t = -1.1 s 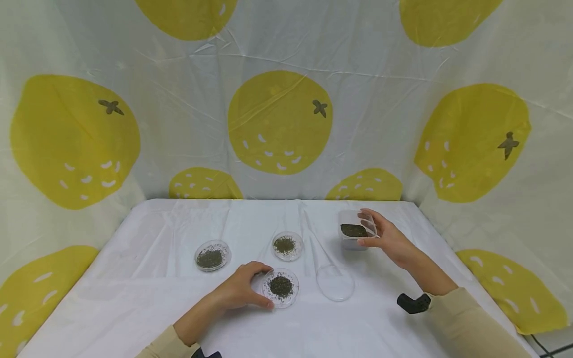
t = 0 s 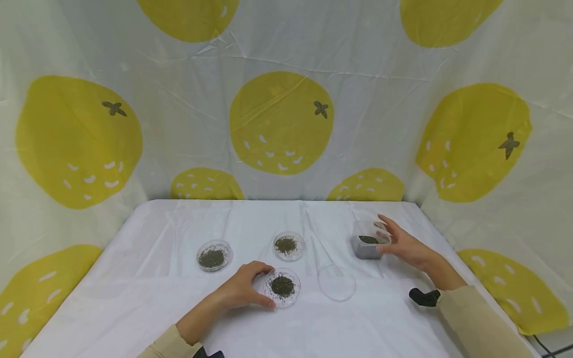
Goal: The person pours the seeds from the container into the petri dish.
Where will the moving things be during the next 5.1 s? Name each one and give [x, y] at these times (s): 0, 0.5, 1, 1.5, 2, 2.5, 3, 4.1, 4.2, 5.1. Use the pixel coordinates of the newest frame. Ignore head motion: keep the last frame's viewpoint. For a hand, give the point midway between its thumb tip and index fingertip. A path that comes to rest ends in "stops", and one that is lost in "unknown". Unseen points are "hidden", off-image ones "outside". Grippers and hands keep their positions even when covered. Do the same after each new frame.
clear round petri dish lid: [337, 282] [337, 282] [337, 282] [337, 282] [337, 282] [338, 280] [336, 280] [318, 278] [317, 278] [300, 276]
right hand: [384, 231] [385, 221] [363, 224] [338, 263] [338, 279] [342, 280] [340, 283] [318, 277] [317, 275] [306, 272]

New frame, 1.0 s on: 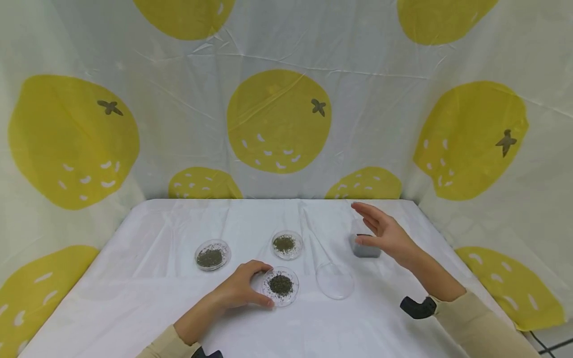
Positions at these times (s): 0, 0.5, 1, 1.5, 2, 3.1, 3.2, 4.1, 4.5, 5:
clear round petri dish lid: [335, 280] [335, 280] [335, 280] [336, 279] [335, 279] [316, 277] [316, 277] [298, 275] [288, 278] [282, 283]
right hand: [361, 223] [336, 262] [337, 277] [340, 279] [338, 282] [316, 276] [316, 274] [304, 271] [296, 276] [286, 283]

